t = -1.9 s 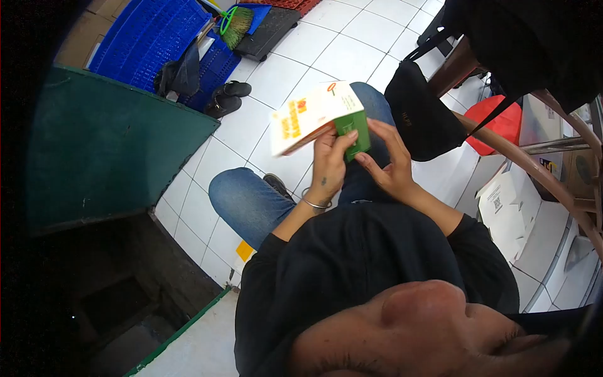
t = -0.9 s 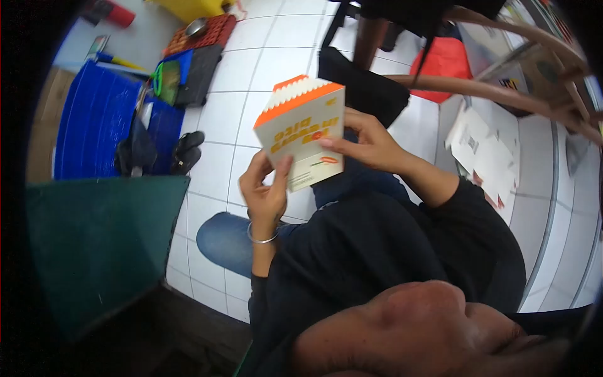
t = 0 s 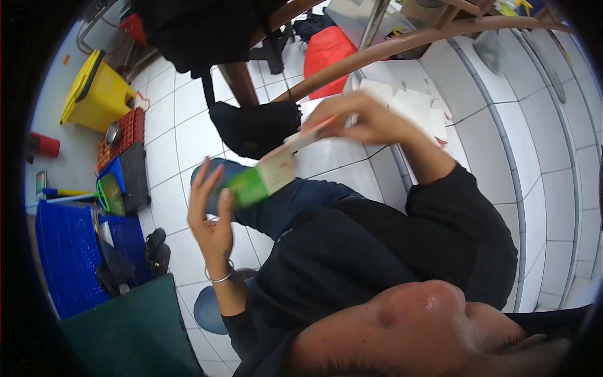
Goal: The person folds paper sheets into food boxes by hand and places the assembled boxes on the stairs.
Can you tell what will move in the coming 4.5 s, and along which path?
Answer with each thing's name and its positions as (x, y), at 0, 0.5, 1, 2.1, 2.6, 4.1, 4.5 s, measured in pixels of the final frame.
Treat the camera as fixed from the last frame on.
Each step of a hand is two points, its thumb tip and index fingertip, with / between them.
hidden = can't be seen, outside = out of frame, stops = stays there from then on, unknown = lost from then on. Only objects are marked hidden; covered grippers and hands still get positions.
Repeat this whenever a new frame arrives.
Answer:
printed paper food box: (278, 165) (513, 111) (504, 94) (500, 99) stops
printed paper food box: (407, 108) (407, 108) (407, 108) (407, 108) (397, 108) (236, 176) (204, 202)
left hand: (222, 190)/(218, 168) (183, 189)/(187, 178) (189, 187)/(193, 175) (185, 188)/(190, 178) (187, 189)/(190, 178) (184, 202)/(161, 200) (167, 225)/(174, 211)
right hand: (327, 135)/(311, 128) (522, 125)/(526, 131) (504, 102)/(507, 104) (379, 141)/(371, 111) (381, 136)/(375, 114) (216, 152)/(209, 135) (201, 203)/(181, 202)

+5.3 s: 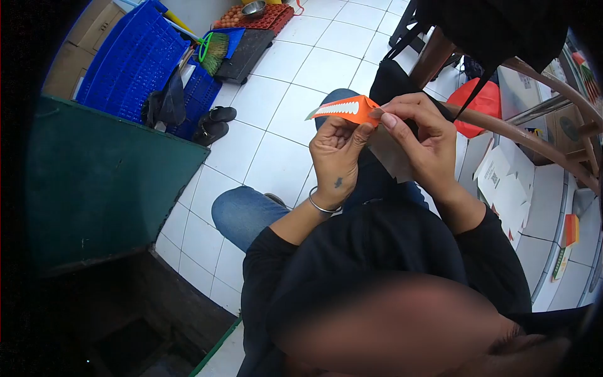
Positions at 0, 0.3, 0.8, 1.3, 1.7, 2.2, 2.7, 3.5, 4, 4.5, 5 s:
printed paper food box: (366, 123) (365, 123) (355, 128) (327, 133) (325, 102) (366, 82) (352, 77) (343, 79) (342, 79) (340, 79) (329, 89)
left hand: (369, 125)/(362, 111) (368, 126)/(364, 117) (357, 131)/(356, 117) (342, 149)/(347, 124) (294, 140)/(302, 95) (378, 139)/(376, 135) (369, 135)/(364, 138) (378, 139)/(377, 139) (376, 137)/(374, 139) (377, 137)/(375, 137) (377, 139)/(380, 134)
right hand: (387, 122)/(382, 112) (388, 121)/(384, 114) (384, 126)/(381, 113) (357, 168)/(355, 118) (359, 143)/(342, 130) (391, 118)/(387, 119) (389, 128)/(393, 132) (385, 131)/(386, 134) (386, 131)/(387, 133) (377, 138)/(381, 139) (379, 127)/(371, 120)

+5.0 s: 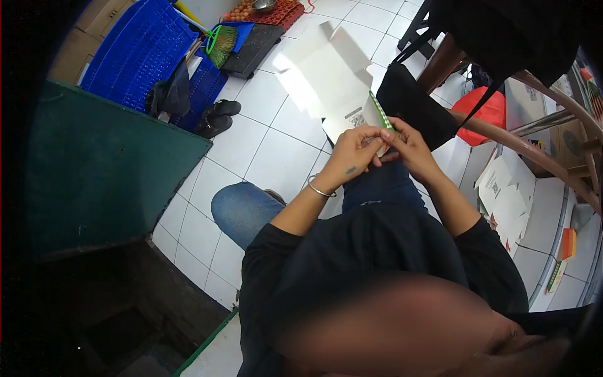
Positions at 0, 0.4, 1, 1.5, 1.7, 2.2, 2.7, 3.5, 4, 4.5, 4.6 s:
printed paper food box: (337, 90) (371, 75) (407, 86) (373, 81) (389, 100) (366, 109) (348, 120) (349, 113) (352, 114) (355, 139) (356, 141)
left hand: (382, 142)/(385, 138) (335, 99)/(351, 103) (377, 126)/(365, 134) (347, 105)/(350, 124) (351, 107)/(340, 131) (386, 149)/(380, 134) (379, 133)/(374, 131) (377, 131)/(373, 123) (379, 135)/(377, 126) (367, 133)/(369, 126) (371, 130)/(367, 118)
right hand: (385, 130)/(377, 123) (386, 130)/(381, 115) (387, 138)/(381, 130) (377, 140)/(377, 122) (422, 101)/(407, 104) (394, 126)/(393, 122) (391, 126)/(389, 120) (384, 130)/(383, 125) (387, 131)/(384, 129) (371, 139)/(365, 109) (379, 129)/(367, 105)

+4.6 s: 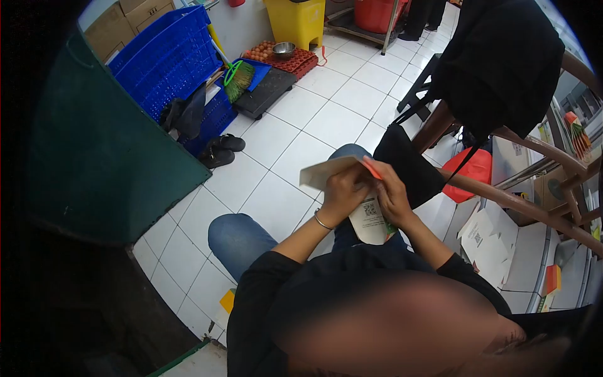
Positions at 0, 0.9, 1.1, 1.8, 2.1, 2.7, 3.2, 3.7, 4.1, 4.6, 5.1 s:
printed paper food box: (356, 188) (362, 179) (359, 178) (365, 180) (366, 178) (364, 180) (349, 157) (351, 168) (362, 142) (328, 160) (324, 176)
left hand: (370, 180)/(368, 169) (370, 175)/(368, 167) (365, 169)/(361, 162) (363, 162)/(360, 154) (370, 169)/(365, 158) (362, 164)/(363, 156) (358, 163)/(365, 153) (353, 163)/(347, 132) (363, 192)/(377, 174) (359, 156)/(356, 148) (359, 173)/(360, 158)
right hand: (376, 179)/(369, 158) (380, 171)/(382, 161) (376, 172)/(377, 160) (380, 164)/(378, 157) (385, 160)/(383, 157) (383, 161)/(380, 156) (370, 172)/(370, 163) (363, 185)/(365, 149) (383, 161)/(381, 153) (377, 173)/(372, 153) (377, 164)/(376, 155)

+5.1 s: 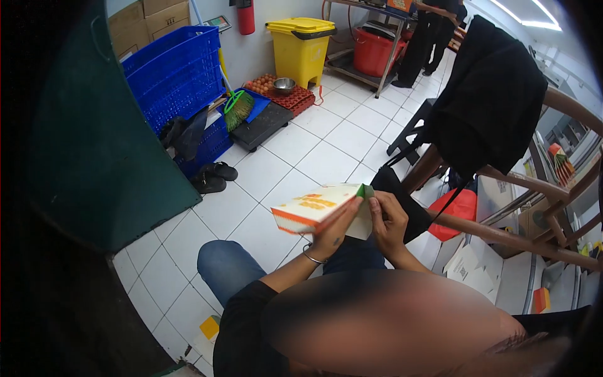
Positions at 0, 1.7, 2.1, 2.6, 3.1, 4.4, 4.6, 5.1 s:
printed paper food box: (322, 209) (326, 204) (327, 204) (345, 200) (336, 197) (321, 201) (324, 196) (330, 211)
left hand: (355, 208)/(356, 195) (355, 206)/(358, 194) (354, 207)/(356, 194) (358, 227)/(355, 213) (354, 219)/(344, 215) (352, 214)/(348, 216) (356, 208)/(353, 212) (366, 216)/(363, 202)
right hand: (373, 200)/(371, 193) (374, 201)/(373, 198) (364, 213)/(370, 189) (366, 214)/(360, 206) (366, 209)/(362, 210) (358, 210)/(356, 212) (360, 208)/(358, 210) (365, 202)/(341, 194)

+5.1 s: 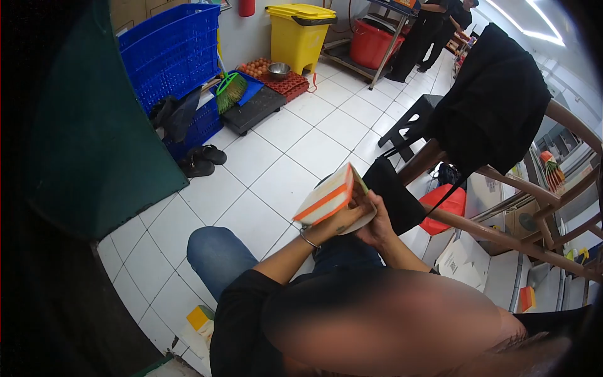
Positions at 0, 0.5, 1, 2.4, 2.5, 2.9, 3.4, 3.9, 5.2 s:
printed paper food box: (332, 199) (345, 165) (379, 200) (535, 310) (535, 313) (520, 332) (520, 330) (511, 323) (527, 308)
left hand: (368, 205)/(364, 191) (339, 166)/(345, 158) (354, 196)/(367, 183) (268, 176)/(271, 172) (267, 178)/(270, 175) (269, 183)/(272, 180) (271, 187)/(274, 184) (275, 189)/(277, 186) (274, 190)/(278, 188)
right hand: (370, 191)/(343, 182) (350, 217)/(388, 186) (394, 205)/(392, 194) (542, 320)/(537, 322) (543, 322)/(538, 324) (535, 330)/(531, 335) (524, 336)/(530, 341) (524, 325)/(516, 333) (517, 316)/(523, 320)

